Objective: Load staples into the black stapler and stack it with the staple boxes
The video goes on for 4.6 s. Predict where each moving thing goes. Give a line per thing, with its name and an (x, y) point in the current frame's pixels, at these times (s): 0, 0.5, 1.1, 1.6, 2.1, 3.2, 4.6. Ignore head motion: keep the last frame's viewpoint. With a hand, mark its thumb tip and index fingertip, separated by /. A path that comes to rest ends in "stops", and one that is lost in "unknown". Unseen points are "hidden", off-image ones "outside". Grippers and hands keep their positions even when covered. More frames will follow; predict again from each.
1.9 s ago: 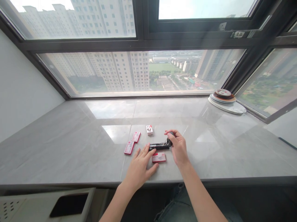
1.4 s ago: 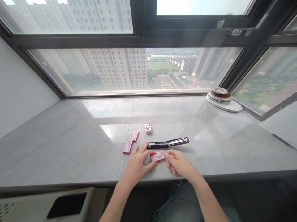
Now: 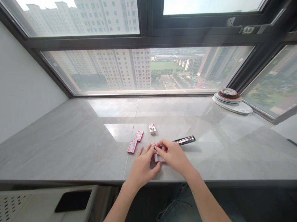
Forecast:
black stapler: (176, 142) (176, 142) (175, 145) (163, 145) (168, 143) (158, 145) (125, 137)
pink staple box: (160, 158) (167, 157) (165, 157) (165, 158) hidden hidden (119, 142)
pink staple box: (139, 136) (139, 136) (139, 136) (139, 136) (139, 136) (143, 135) (116, 132)
small white patterned box: (152, 128) (152, 128) (152, 128) (152, 128) (152, 128) (149, 136) (120, 131)
left hand: (158, 163)/(161, 153) (155, 158)/(155, 157) (165, 155)/(165, 149) (171, 160)/(168, 154) (143, 147)/(140, 150) (148, 145)/(151, 139) (120, 152)/(120, 154)
right hand: (159, 149)/(158, 151) (175, 155)/(175, 159) (190, 144)/(188, 140) (163, 146)/(163, 143) (168, 143)/(168, 141) (158, 148)/(160, 137) (176, 145)/(174, 139)

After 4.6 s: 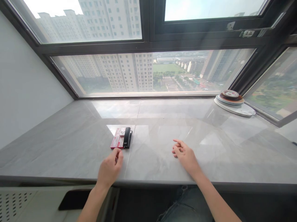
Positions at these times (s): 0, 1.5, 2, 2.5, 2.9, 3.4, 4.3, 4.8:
right hand: (176, 146)/(174, 140) (185, 151)/(185, 139) stops

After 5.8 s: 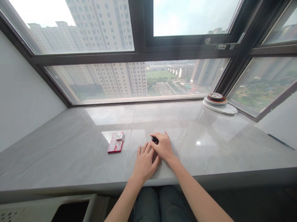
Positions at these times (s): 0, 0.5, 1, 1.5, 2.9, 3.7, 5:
black stapler: (155, 141) (163, 139) (163, 140) (163, 140) (163, 140) (163, 140) (167, 148)
pink staple box: (119, 146) (119, 146) (144, 154) (163, 155) (165, 155) (162, 159) (163, 159)
left hand: (158, 156)/(159, 146) (151, 152)/(151, 142) (142, 158)/(144, 152) (157, 161)/(157, 152) (155, 160)/(155, 151) (154, 146)/(151, 140) (158, 154)/(155, 149)
right hand: (153, 140)/(151, 136) (184, 136)/(182, 135) (169, 155)/(168, 155) (167, 152)/(173, 158) (172, 156)/(170, 151) (160, 157)/(159, 156) (179, 149)/(178, 151)

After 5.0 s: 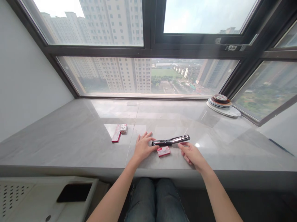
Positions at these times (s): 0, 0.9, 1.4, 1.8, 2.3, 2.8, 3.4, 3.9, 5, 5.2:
pink staple box: (116, 137) (116, 137) (116, 137) (116, 137) (127, 143) (146, 142) (167, 147) stops
pink staple box: (118, 128) (118, 128) (118, 128) (118, 128) (118, 128) (118, 128) (118, 128) (121, 137) (164, 144) (164, 144)
small white patterned box: (123, 128) (123, 128) (123, 128) (123, 128) (123, 128) (123, 128) (123, 128) (123, 128) (128, 128) (144, 129)
left hand: (159, 146)/(156, 142) (158, 156)/(172, 151) (165, 155)/(164, 140) (157, 144)/(154, 133) (129, 147)/(128, 138) (147, 148)/(145, 132) (149, 135)/(148, 127) (120, 143)/(121, 133) (129, 124)/(128, 125) (142, 126)/(143, 128)
right hand: (179, 143)/(178, 145) (173, 141)/(177, 140) (171, 143)/(172, 145) (171, 142)/(172, 143) (176, 142)/(172, 145) (174, 143)/(172, 144) (175, 143)/(172, 143) (175, 144)/(172, 143) (167, 150)/(171, 137) (165, 154)/(166, 139)

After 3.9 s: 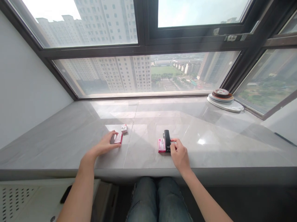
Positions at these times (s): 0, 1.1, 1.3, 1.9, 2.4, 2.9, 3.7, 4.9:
black stapler: (168, 141) (168, 140) (167, 141) (167, 142) (175, 140) (219, 135) stops
pink staple box: (118, 138) (161, 144) (161, 144) (161, 144) (172, 145) (218, 142) (215, 139) (215, 139)
small white patterned box: (124, 129) (126, 128) (142, 129) (160, 135) (167, 133) (205, 130) stops
left hand: (118, 144)/(119, 134) (126, 125)/(125, 126) (139, 126)/(141, 127) (156, 134)/(157, 133) (173, 140)/(172, 137) (222, 136)/(214, 134) (147, 140)/(146, 134) (151, 135)/(147, 126)
right hand: (173, 144)/(170, 142) (164, 150)/(170, 136) (163, 154)/(164, 139) (165, 155)/(164, 145) (177, 152)/(174, 146) (219, 149)/(217, 146) (171, 142)/(171, 133) (167, 137)/(170, 127)

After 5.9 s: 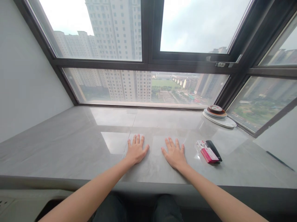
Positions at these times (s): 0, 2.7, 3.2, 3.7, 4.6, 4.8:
black stapler: (214, 150) (214, 150) (214, 150) (214, 150) (215, 151) (205, 151)
pink staple box: (210, 155) (210, 155) (210, 155) (210, 155) (210, 155) (201, 155)
small white patterned box: (201, 145) (201, 145) (201, 145) (201, 145) (202, 145) (193, 145)

